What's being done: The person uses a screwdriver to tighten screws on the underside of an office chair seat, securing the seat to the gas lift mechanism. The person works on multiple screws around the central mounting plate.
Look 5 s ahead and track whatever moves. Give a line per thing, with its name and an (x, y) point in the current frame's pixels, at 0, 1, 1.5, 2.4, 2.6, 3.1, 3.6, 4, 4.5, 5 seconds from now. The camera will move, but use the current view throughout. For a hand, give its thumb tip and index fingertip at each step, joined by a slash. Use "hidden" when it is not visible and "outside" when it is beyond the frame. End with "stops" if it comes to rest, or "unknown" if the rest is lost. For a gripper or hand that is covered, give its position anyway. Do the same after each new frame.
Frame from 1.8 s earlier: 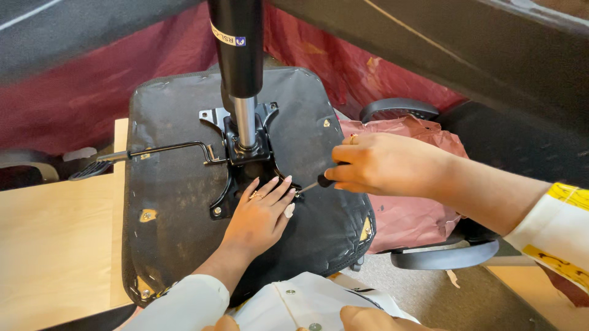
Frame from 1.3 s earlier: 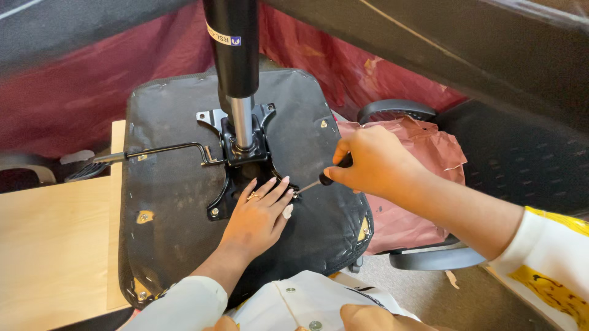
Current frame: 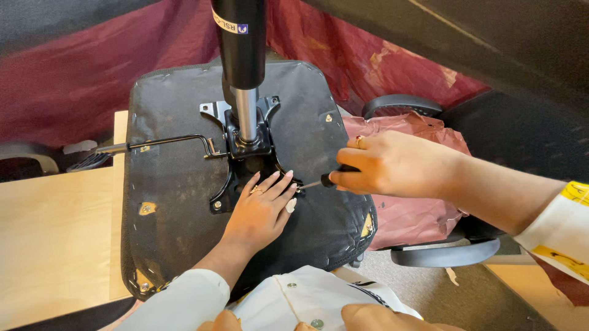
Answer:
black-handled screwdriver: (329, 179) (325, 176) (332, 172) (324, 174) (317, 174) (324, 174) (315, 179) (323, 177) (319, 173) (327, 168)
right hand: (348, 194)/(336, 179) (344, 187)/(339, 174) (340, 182)/(344, 145) (348, 188)/(334, 173) (344, 190)/(322, 177) (339, 192)/(334, 155) (316, 184)/(336, 173) (346, 190)/(337, 164) (326, 172)/(327, 160) (369, 175)/(348, 166)

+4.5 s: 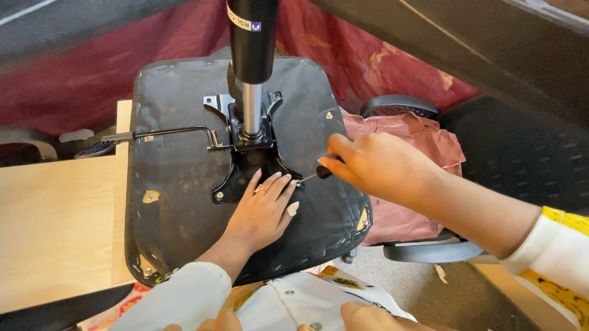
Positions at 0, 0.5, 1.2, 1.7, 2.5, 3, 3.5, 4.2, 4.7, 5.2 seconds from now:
right hand: (331, 170)/(332, 158) (373, 175)/(352, 165) (351, 191)/(353, 174) (335, 170)/(347, 166) (340, 160)/(350, 159) (362, 185)/(331, 176) (349, 187)/(341, 146) (334, 161)/(351, 164) (356, 185)/(340, 172) (341, 174)/(353, 169)

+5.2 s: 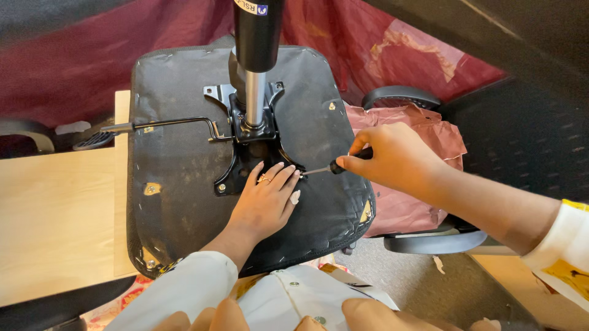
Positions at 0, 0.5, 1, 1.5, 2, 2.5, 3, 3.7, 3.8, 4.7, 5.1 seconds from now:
black-handled screwdriver: (337, 165) (333, 169) (338, 166) (340, 167) (332, 177) (341, 169) (344, 172) (336, 169) stops
right hand: (346, 166)/(357, 161) (347, 182)/(344, 164) (362, 178)/(352, 160) (344, 158)/(359, 156) (343, 192)/(350, 183) (367, 179)/(358, 161) (359, 161)/(367, 162) (341, 171)/(353, 156) (363, 184)/(351, 159) (356, 190)/(345, 168) (349, 169)/(360, 164)

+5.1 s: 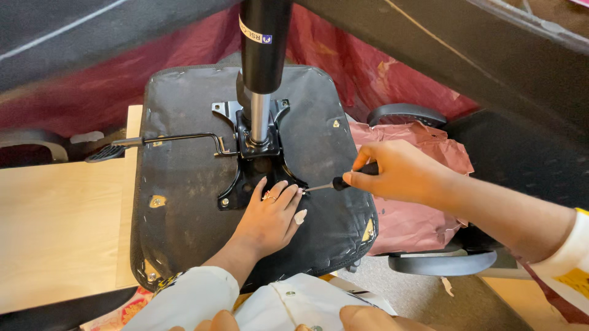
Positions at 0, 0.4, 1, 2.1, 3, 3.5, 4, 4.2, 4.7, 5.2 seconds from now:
black-handled screwdriver: (340, 183) (335, 180) (333, 179) (334, 178) (332, 180) (335, 179) (329, 177) (332, 176) (335, 184) (336, 181)
right hand: (350, 183)/(362, 178) (352, 186)/(354, 171) (353, 197)/(355, 174) (346, 186)/(339, 160) (350, 193)/(340, 178) (340, 177)/(346, 160) (333, 171)/(343, 161) (340, 169)/(349, 156) (341, 181)/(359, 172) (357, 195)/(352, 168)

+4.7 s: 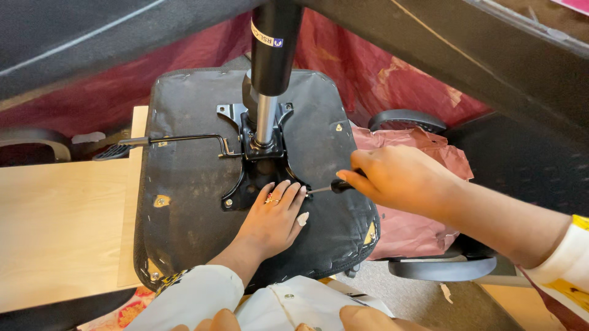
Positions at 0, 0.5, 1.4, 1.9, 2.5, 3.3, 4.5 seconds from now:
left hand: (305, 217)/(303, 189) (306, 216)/(303, 190) (305, 216)/(302, 188) (305, 215)/(303, 190) (304, 216)/(303, 193) (306, 218)/(303, 192) (296, 205)/(293, 184)
right hand: (345, 182)/(363, 174) (361, 197)/(356, 170) (335, 165)/(350, 161) (362, 190)/(354, 176) (368, 192)/(360, 169) (353, 205)/(346, 181) (358, 170)/(377, 180)

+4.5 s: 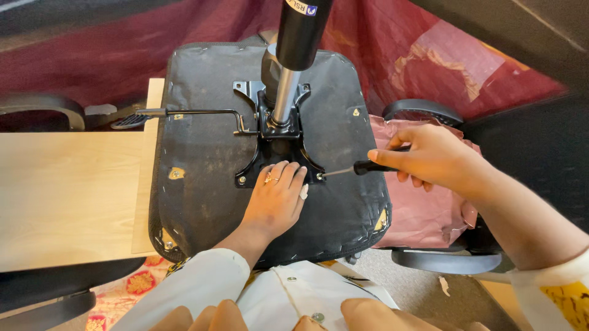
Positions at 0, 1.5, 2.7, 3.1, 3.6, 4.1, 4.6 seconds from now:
black-handled screwdriver: (362, 167) (337, 144) stops
small silver screw: hidden hidden hidden hidden (238, 150) (234, 154) (289, 142)
left hand: (305, 189)/(304, 168) (257, 160)/(251, 138) (252, 151)/(251, 122) (243, 156)/(246, 137) (226, 162)/(233, 151) (222, 170)/(233, 151) (272, 150)/(284, 137)
right hand: (372, 157)/(390, 168) (324, 154)/(327, 142) (322, 168)/(321, 157) (255, 211)/(242, 183) (252, 226)/(238, 193) (273, 184)/(269, 170) (297, 145)/(293, 138)

